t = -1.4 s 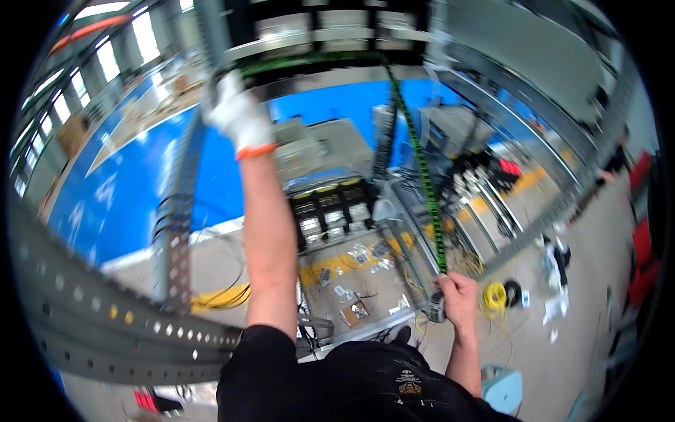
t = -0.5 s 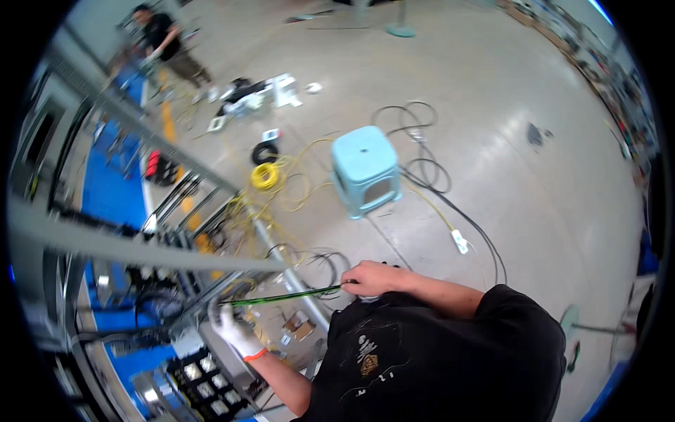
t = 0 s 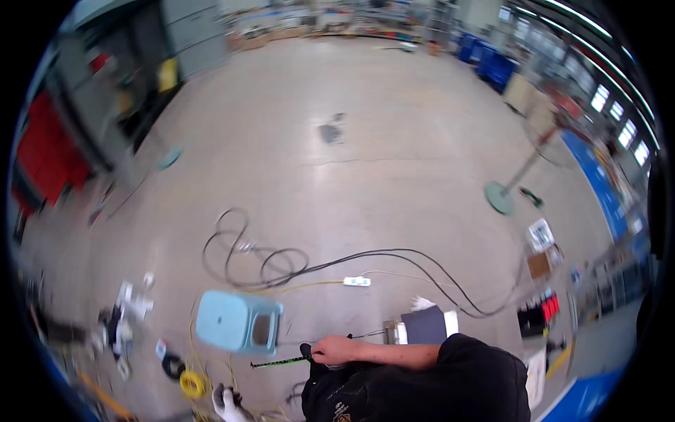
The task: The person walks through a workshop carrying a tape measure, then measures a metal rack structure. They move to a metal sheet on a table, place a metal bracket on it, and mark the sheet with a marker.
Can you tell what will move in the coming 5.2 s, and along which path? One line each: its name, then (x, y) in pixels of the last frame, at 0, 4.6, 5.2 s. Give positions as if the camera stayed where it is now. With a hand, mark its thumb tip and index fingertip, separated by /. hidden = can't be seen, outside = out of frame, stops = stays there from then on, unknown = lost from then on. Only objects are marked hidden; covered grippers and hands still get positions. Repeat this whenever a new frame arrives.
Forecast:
tape measure with green and black blade: (320, 360) (546, 129) (561, 122)
left hand: (227, 389)/(221, 383) (552, 69)/(552, 68) (546, 113)/(544, 113)
right hand: (316, 355)/(318, 355) (548, 129)/(547, 130) (562, 122)/(561, 123)

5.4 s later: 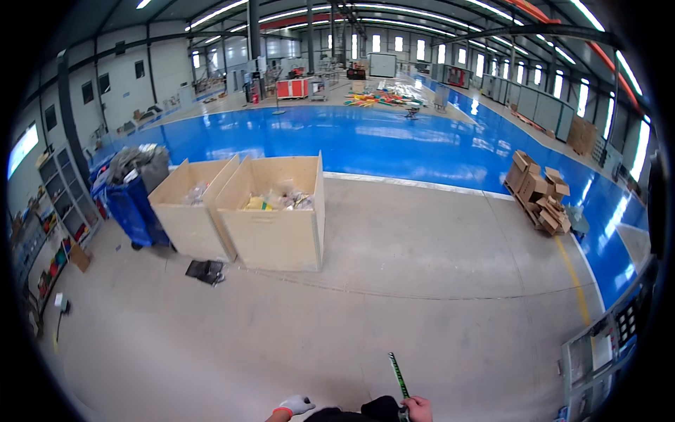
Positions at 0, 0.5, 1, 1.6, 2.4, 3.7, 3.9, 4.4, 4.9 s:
tape measure with green and black blade: (405, 415) (416, 274) (393, 195) (400, 158) (386, 151) (354, 121) (351, 118) (339, 106) (336, 102)
left hand: (315, 405)/(310, 404) (337, 301)/(331, 304) (351, 231)/(346, 238) (358, 176)/(354, 181) (336, 130)/(334, 133) (320, 109)/(318, 112) (324, 110)/(323, 113) (317, 107)/(315, 109) (315, 98)/(314, 100)
right hand: (406, 399)/(401, 404) (417, 268)/(414, 273) (389, 188)/(389, 191) (398, 154)/(398, 159) (384, 150)/(386, 152) (351, 117)/(352, 117) (350, 117)/(352, 119) (338, 105)/(340, 107) (337, 103)/(338, 104)

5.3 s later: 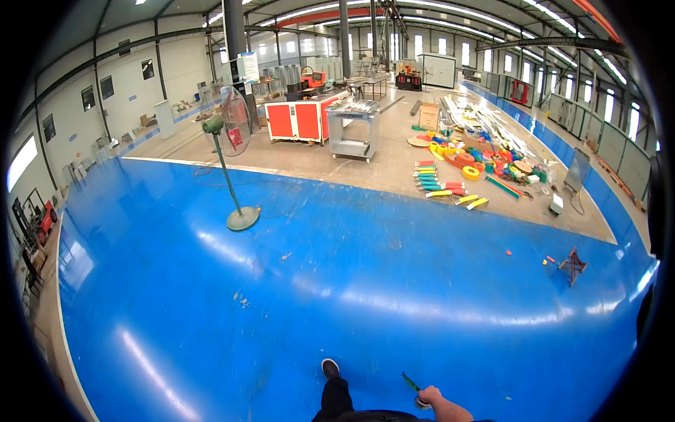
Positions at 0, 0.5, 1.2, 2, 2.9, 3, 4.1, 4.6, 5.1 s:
tape measure with green and black blade: (423, 401) (398, 322) (382, 233) hidden (327, 149) (327, 149) (315, 117) (319, 107) (324, 100)
left hand: outside (293, 281)/(286, 286) (309, 242)/(304, 251) (298, 172)/(294, 176) (286, 144)/(283, 147) (286, 142)/(283, 145) (297, 128)/(295, 129) (305, 122)/(304, 124) (322, 102)/(324, 105)
right hand: (419, 393)/(425, 396) (396, 314)/(402, 319) (377, 230)/(383, 234) (355, 196)/(357, 199) (326, 148)/(328, 151) (325, 148)/(328, 152) (315, 116)/(314, 118) (321, 106)/(319, 107) (327, 98)/(328, 100)

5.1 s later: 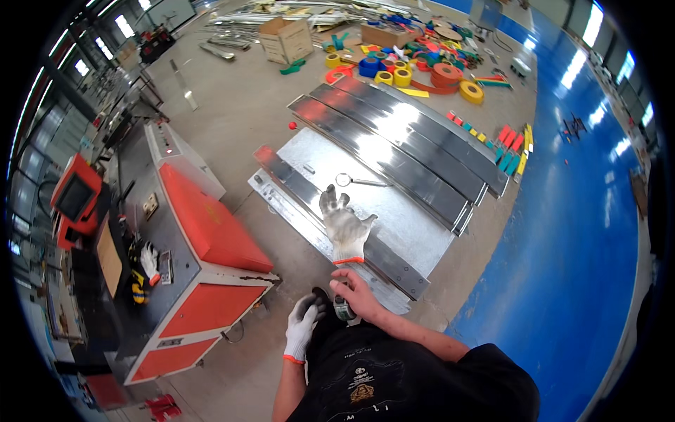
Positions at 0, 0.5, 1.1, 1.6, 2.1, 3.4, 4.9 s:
tape measure with green and black blade: (345, 309) (289, 225) (295, 204) (295, 199) (277, 197) stops
metal bracket plate with holes: (166, 267) (166, 267) (166, 267) (166, 267) (166, 267) (168, 270) (375, 267)
white marker with black cap: (370, 183) (370, 183) (374, 181) (402, 189) (363, 153) (346, 160) (392, 288)
left hand: (311, 307)/(313, 296) (285, 230)/(295, 216) (296, 224)/(294, 209) (300, 216)/(293, 200) (202, 227)/(189, 224) (174, 271)/(166, 266) (310, 166)/(312, 163)
right hand: (330, 285)/(330, 277) (331, 200)/(340, 185) (381, 180)/(380, 176) (395, 179)/(402, 176) (361, 140)/(365, 141) (346, 156)/(346, 156) (377, 278)/(395, 284)

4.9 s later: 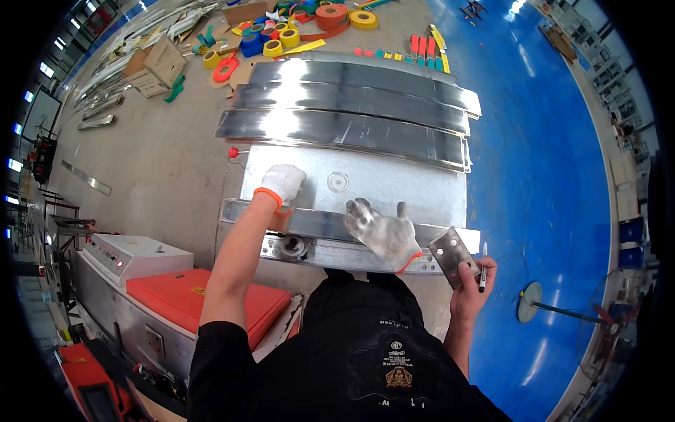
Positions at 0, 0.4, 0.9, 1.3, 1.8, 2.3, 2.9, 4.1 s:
metal bracket plate with holes: (454, 256) (465, 246) (453, 266) (510, 266) (510, 213) (453, 167) (454, 147) (468, 152)
white marker with black cap: (483, 267) (493, 259) (493, 266) (538, 258) (554, 238) (554, 187) (543, 135) (439, 107)
left hand: (295, 186)/(294, 181) (334, 259)/(334, 252) (414, 292)/(424, 250) (498, 281)/(504, 248) (511, 217)/(505, 210) (454, 168)/(444, 167) (457, 160)/(443, 154) (404, 263)/(397, 260)
right hand: (462, 265)/(479, 260) (475, 256)/(490, 252) (464, 265)/(478, 258) (522, 252)/(521, 255) (545, 234)/(542, 235) (547, 186)/(546, 187) (533, 136)/(532, 138) (440, 120)/(429, 114)

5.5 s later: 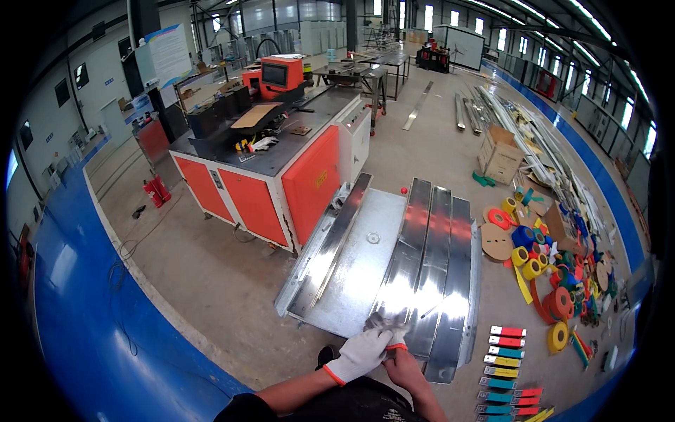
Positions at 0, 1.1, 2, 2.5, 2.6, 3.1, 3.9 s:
white and grey work glove with orange cuff: (391, 330) (401, 319) (427, 313) (429, 326) (425, 323) stops
left hand: (391, 349)/(384, 341) (404, 335)/(395, 332) (408, 354)/(407, 348) (415, 363)/(414, 359) (413, 362)/(412, 357) (422, 365)/(419, 360) (420, 372)/(419, 364)
right hand: (384, 359)/(389, 354) (401, 342)/(396, 329) (438, 314)/(435, 299) (455, 296)/(424, 288) (449, 300)/(429, 287) (449, 299)/(433, 289) (437, 292)/(427, 292)

